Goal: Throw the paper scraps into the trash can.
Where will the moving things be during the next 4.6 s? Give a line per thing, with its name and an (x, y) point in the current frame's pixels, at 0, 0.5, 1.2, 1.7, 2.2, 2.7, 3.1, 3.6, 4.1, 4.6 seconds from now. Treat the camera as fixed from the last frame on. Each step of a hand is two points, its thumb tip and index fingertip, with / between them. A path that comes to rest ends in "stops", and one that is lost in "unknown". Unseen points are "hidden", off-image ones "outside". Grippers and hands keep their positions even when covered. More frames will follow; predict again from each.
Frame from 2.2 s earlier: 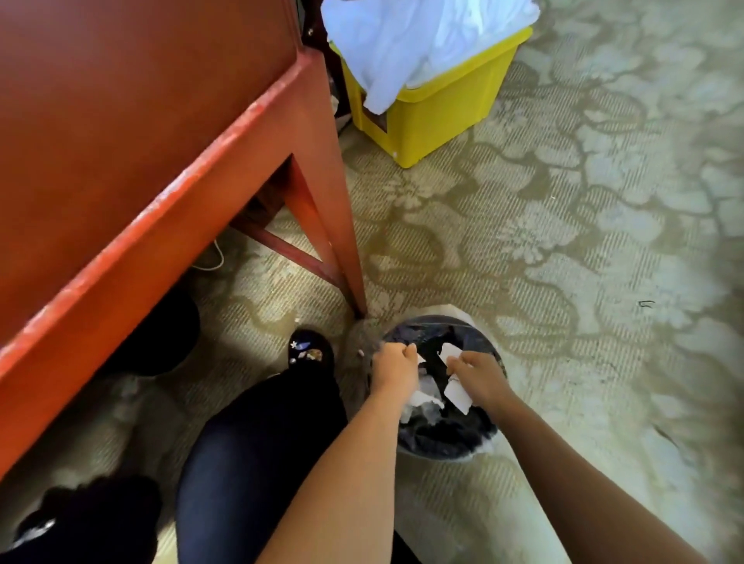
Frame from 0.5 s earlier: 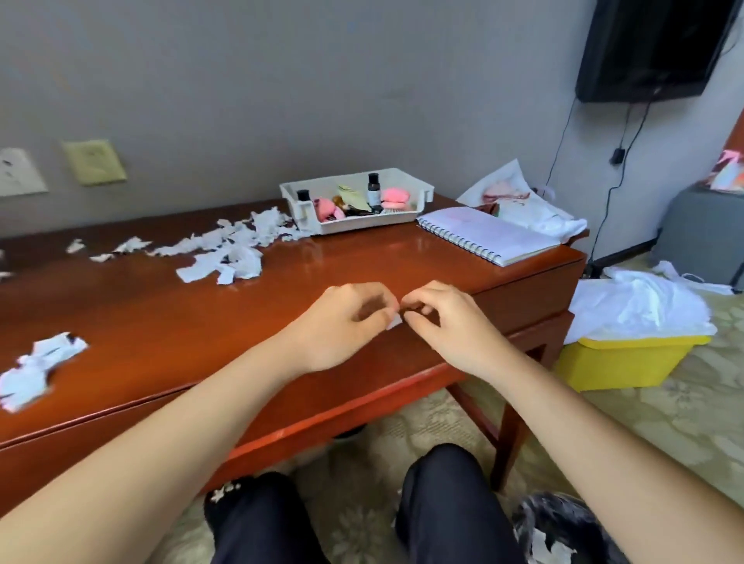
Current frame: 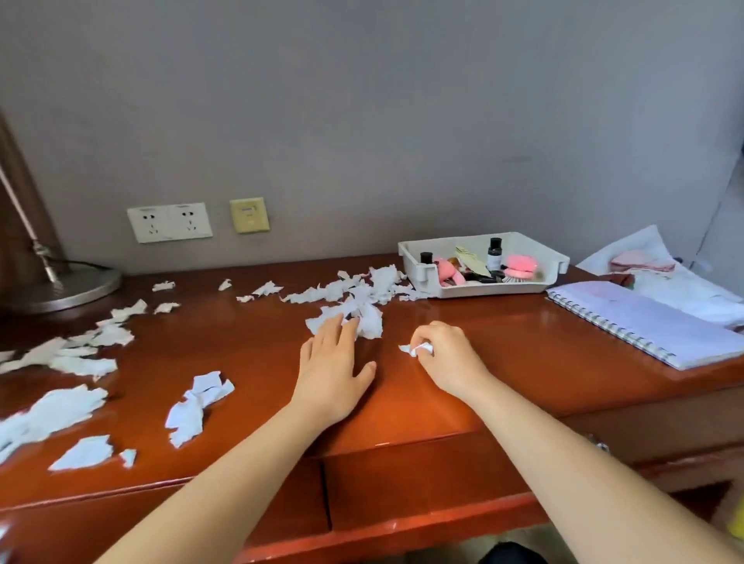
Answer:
bunch of white paper scraps: (341, 316) (352, 310) (324, 300) (322, 302) (321, 305) (310, 294) (280, 299) (277, 293) (306, 293) (337, 317)
bunch of white paper scraps: (372, 300) (372, 300) (352, 284) (346, 297) (345, 299) (341, 286) (318, 295) (323, 284) (366, 281) (371, 339)
left hand: (374, 354)/(355, 310) (367, 315)/(346, 289) (314, 295)/(316, 282) (325, 292)/(321, 282) (319, 297)/(321, 297) (305, 277)/(308, 292) (266, 273)/(276, 294) (268, 271)/(272, 293) (307, 265)/(298, 290) (341, 288)/(338, 318)
right hand: (422, 344)/(411, 352) (375, 294)/(383, 284) (337, 307)/(336, 289) (349, 289)/(343, 282) (344, 300)/(341, 297) (342, 279)/(344, 287) (305, 297)/(314, 290) (315, 280)/(326, 292) (369, 270)/(372, 286) (372, 325)/(379, 331)

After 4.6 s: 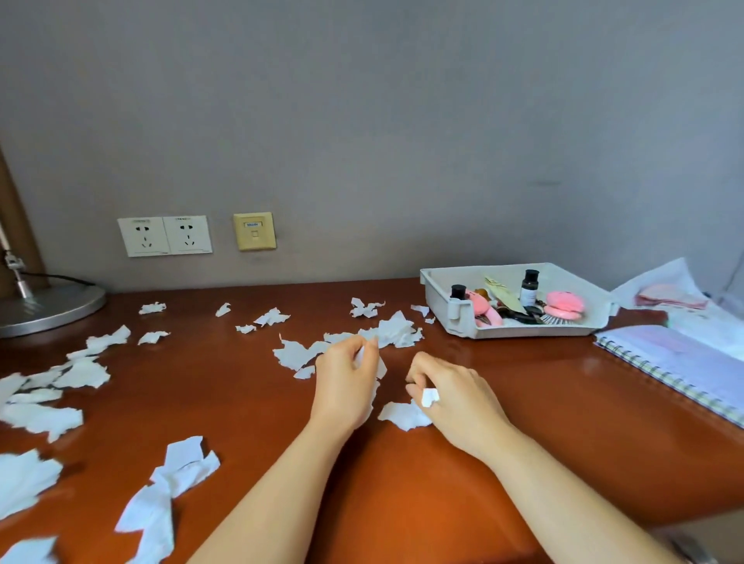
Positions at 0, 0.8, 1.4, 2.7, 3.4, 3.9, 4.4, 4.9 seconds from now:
bunch of white paper scraps: (367, 372) (480, 430) outside outside outside hidden hidden hidden
bunch of white paper scraps: (416, 409) (601, 431) outside outside outside hidden hidden hidden
bunch of bluish-white paper scraps: (167, 494) (167, 494) (167, 494) (167, 494) (167, 494) (167, 494) (167, 494) (181, 472)
left hand: (369, 331)/(366, 370) (465, 358)/(481, 413) outside outside outside outside (372, 511)/(365, 452) (124, 525)/(71, 426)
right hand: (406, 379)/(416, 389) (536, 380)/(555, 412) outside outside outside outside (423, 474)/(403, 461) (114, 537)/(153, 435)

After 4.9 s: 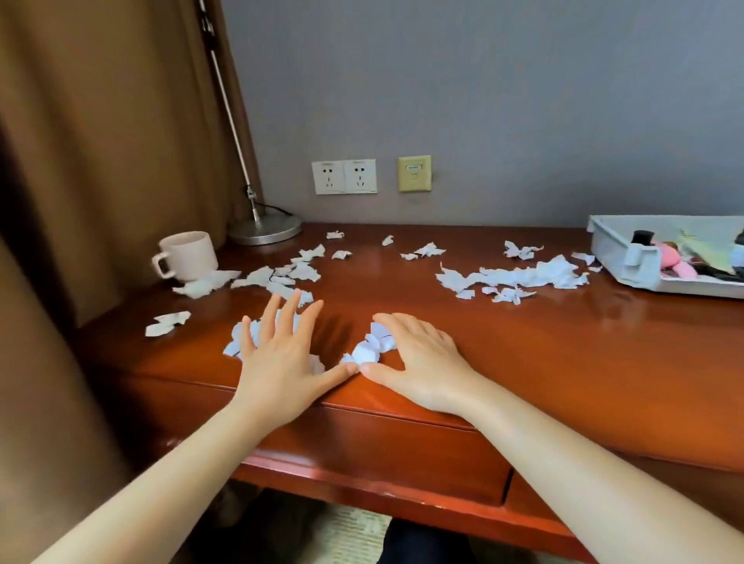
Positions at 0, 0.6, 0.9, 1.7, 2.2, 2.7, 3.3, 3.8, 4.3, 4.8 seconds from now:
bunch of large white paper scraps: (262, 336) (276, 319) (264, 304) (272, 302) (270, 307) (307, 328) (512, 340) outside outside outside
bunch of bluish-white paper scraps: (371, 347) (331, 322) (306, 298) (313, 295) (344, 301) (393, 312) (648, 346) outside outside outside
left hand: (360, 355)/(322, 293) (288, 316)/(282, 309) (264, 304)/(267, 294) (280, 296)/(283, 295) (287, 290)/(276, 313) (329, 310)/(321, 337) (543, 304)/(513, 348) outside outside outside
right hand: (357, 359)/(368, 309) (307, 320)/(305, 288) (296, 302)/(293, 296) (310, 292)/(310, 297) (342, 302)/(348, 308) (390, 292)/(402, 307) (598, 303)/(640, 330) outside outside outside

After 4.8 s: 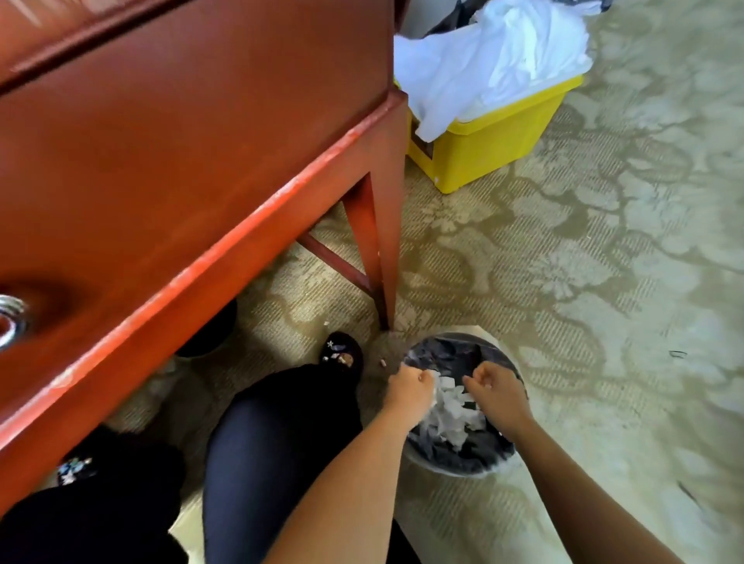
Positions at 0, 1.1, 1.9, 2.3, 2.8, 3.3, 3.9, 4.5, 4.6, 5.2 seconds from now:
bunch of large white paper scraps: (434, 385) (433, 463) hidden hidden hidden hidden hidden hidden hidden hidden
bunch of bluish-white paper scraps: (471, 395) (453, 480) hidden hidden hidden hidden hidden hidden hidden hidden
left hand: (426, 365)/(425, 400) (441, 366)/(428, 357) unknown
right hand: (466, 379)/(484, 389) (447, 326)/(437, 336) unknown

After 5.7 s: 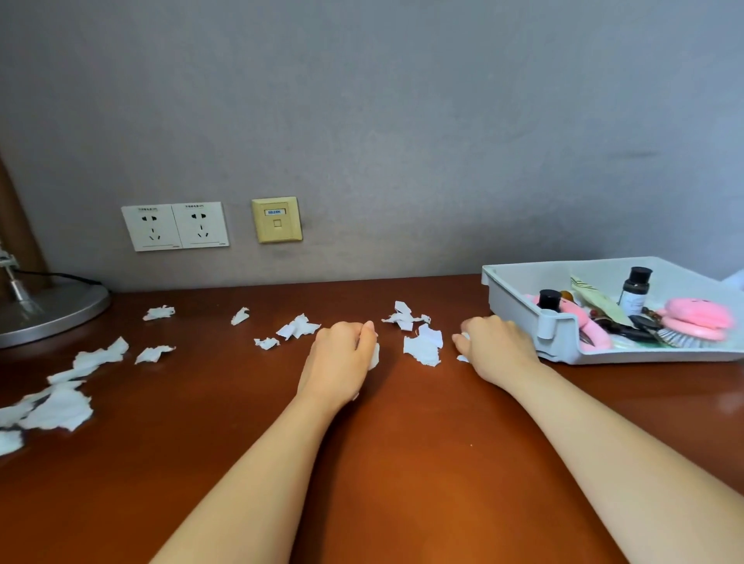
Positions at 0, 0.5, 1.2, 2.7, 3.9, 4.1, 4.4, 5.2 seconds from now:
bunch of white paper scraps: (370, 357) (369, 371) outside outside hidden hidden hidden hidden
bunch of white paper scraps: (466, 345) (506, 381) outside outside hidden hidden hidden hidden
left hand: (366, 315)/(360, 357) (357, 325)/(363, 375) (654, 420)/outside outside outside unknown
right hand: (460, 327)/(471, 344) (490, 349)/(488, 346) outside outside outside outside outside (406, 447)/(410, 380)

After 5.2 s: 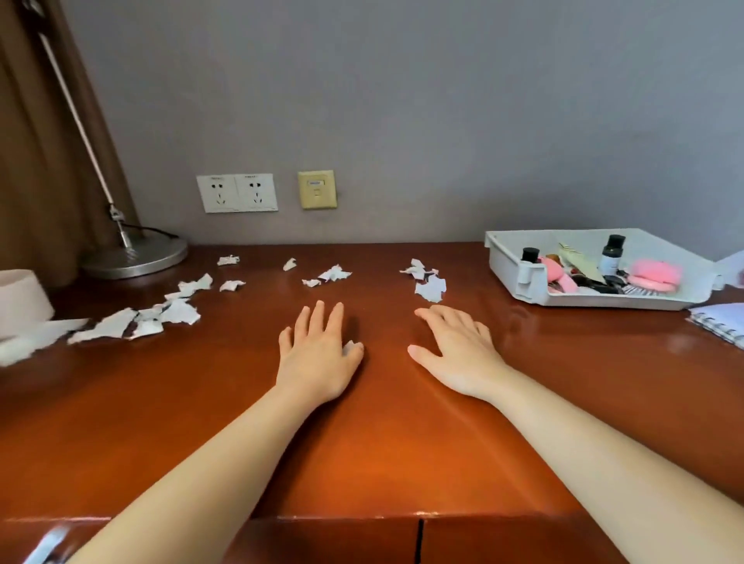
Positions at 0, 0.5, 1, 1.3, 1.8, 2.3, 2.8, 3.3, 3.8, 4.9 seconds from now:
bunch of small white paper scraps: (332, 274) (332, 274) (337, 276) (332, 273) (324, 281) (326, 279) (319, 290) (343, 324) (566, 388) outside
bunch of small white paper scraps: (425, 280) (425, 280) (375, 274) (369, 273) (367, 273) (374, 277) (404, 280) (457, 345) (653, 421) outside
left hand: (360, 335)/(340, 297) (334, 282)/(299, 255) (336, 267)/(310, 244) (327, 268)/(338, 259) (337, 278)/(330, 280) (332, 269)/(333, 273) (333, 267)/(318, 296) (361, 300)/(343, 335) (611, 361)/(580, 414) outside
right hand: (408, 341)/(414, 304) (389, 280)/(412, 254) (358, 271)/(363, 262) (361, 269)/(356, 272) (357, 275)/(372, 279) (358, 272)/(362, 277) (382, 268)/(402, 287) (423, 307)/(448, 332) (603, 361)/(644, 417) outside

